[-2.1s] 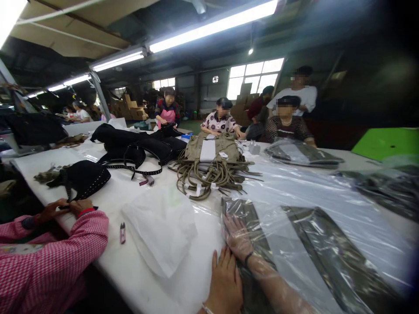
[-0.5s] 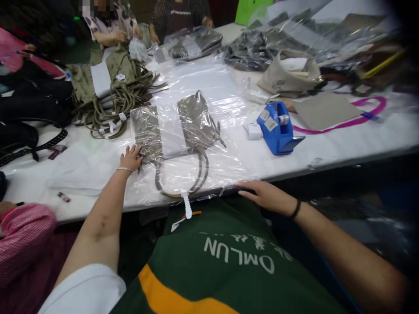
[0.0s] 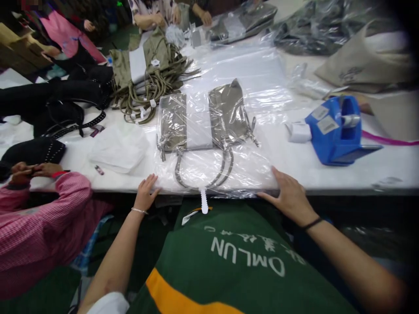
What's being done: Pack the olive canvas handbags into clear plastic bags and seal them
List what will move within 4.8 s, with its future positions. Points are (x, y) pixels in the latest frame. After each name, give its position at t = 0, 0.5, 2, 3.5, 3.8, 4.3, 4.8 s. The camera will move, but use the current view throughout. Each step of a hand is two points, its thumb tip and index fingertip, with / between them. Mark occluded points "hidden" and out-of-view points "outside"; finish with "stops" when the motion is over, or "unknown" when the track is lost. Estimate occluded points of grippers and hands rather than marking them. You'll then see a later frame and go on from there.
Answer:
olive canvas handbag in clear plastic bag: (200, 125) (200, 128) (198, 132) (203, 131) stops
left hand: (160, 189)/(158, 177) (148, 182)/(142, 180) (195, 205)/(206, 198) (206, 154)/(206, 154) (210, 154)/(209, 155) (210, 152)/(205, 156) (211, 152)/(205, 155)
right hand: (260, 191)/(273, 167) (269, 190)/(281, 176) (200, 145)/(197, 151) (210, 166)/(202, 165) (213, 153)/(210, 159) (205, 180)/(208, 179) (215, 162)/(212, 157)

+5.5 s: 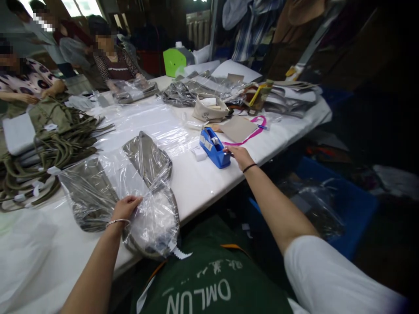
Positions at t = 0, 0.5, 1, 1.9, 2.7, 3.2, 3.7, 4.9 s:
olive canvas handbag in clear plastic bag: (124, 185) (125, 183) (127, 183) (127, 186) (132, 186) (126, 186) (117, 194) (117, 210)
left hand: (144, 198)/(139, 204) (144, 198)/(139, 203) (143, 198)/(139, 202) (143, 199)/(142, 201) (145, 201)/(143, 203) (144, 204)/(142, 198) (135, 215)/(138, 204) (145, 250)/(158, 229)
right hand: (228, 146)/(225, 151) (233, 145)/(230, 145) (234, 162)/(243, 151) (156, 193)/(155, 185) (153, 188)/(162, 188) (165, 191)/(164, 179) (140, 234)/(143, 236) (174, 182)/(177, 181)

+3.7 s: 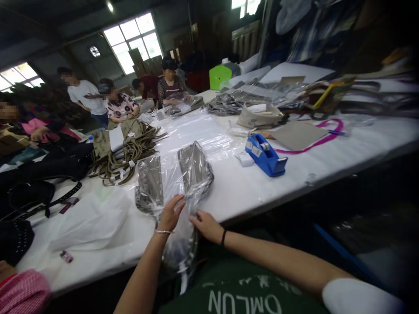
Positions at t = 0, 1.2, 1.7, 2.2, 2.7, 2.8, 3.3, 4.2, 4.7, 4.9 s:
olive canvas handbag in clear plastic bag: (174, 183) (174, 195) (187, 182) (186, 183) (185, 185) (185, 185) (183, 184) stops
left hand: (186, 203)/(188, 195) (191, 236)/(204, 220) (198, 228)/(207, 215) (214, 200)/(218, 192) (222, 205)/(226, 195) (227, 208)/(227, 195) (229, 201)/(230, 192) (228, 201)/(231, 193) (229, 201)/(229, 199) (229, 201)/(228, 199)
right hand: (189, 220)/(191, 223) (220, 181)/(222, 181) (235, 185)/(237, 191) (229, 198)/(230, 185) (231, 193)/(231, 193) (232, 195)/(231, 194) (229, 189)/(235, 193) (290, 160)/(288, 162) (238, 194)/(242, 201) (230, 195)/(235, 199)

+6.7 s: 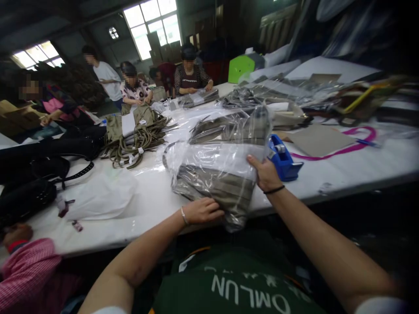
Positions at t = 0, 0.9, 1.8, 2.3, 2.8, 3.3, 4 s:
olive canvas handbag in clear plastic bag: (219, 161) (190, 175) (188, 175) (186, 176) (187, 175) (192, 175) (188, 180)
left hand: (214, 216)/(221, 213) (219, 199)/(222, 186) (225, 206)/(227, 194) (226, 200)/(227, 189) (221, 199)/(224, 181) (224, 198)/(230, 187) (226, 206)/(236, 200)
right hand: (246, 157)/(248, 153) (232, 188)/(228, 186) (224, 190)/(232, 196) (227, 180)/(227, 187) (220, 182)/(220, 185) (225, 180)/(232, 190) (301, 153)/(294, 158)

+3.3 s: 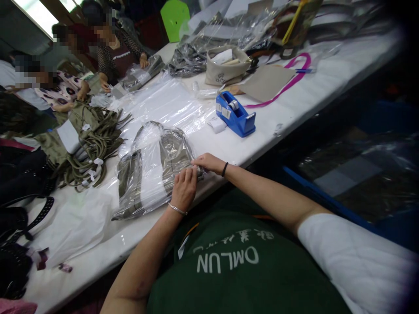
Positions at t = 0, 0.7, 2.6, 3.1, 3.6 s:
olive canvas handbag in clear plastic bag: (153, 171) (155, 176) (146, 175) (141, 175) (155, 180)
left hand: (194, 178)/(196, 165) (200, 183)/(207, 174) (180, 175)/(187, 160) (161, 174)/(161, 156) (206, 205)/(202, 188)
right hand: (189, 161)/(200, 166) (250, 104)/(246, 110) (196, 159)/(195, 164) (169, 152)/(168, 157) unknown

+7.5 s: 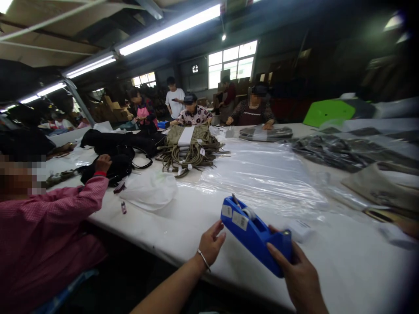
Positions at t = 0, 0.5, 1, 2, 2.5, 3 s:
blue tape dispenser: (255, 234) (208, 224) (224, 230) (223, 231) (236, 231) (412, 277)
left hand: (225, 234)/(222, 220) (203, 236)/(195, 222) (223, 244)/(209, 223) (224, 245)/(210, 223) (234, 242)/(221, 219) (282, 236)/(285, 220)
right hand: (269, 243)/(274, 230) (222, 250)/(227, 230) (270, 250)/(264, 234) (286, 253)/(285, 231) (254, 250)/(259, 233) outside

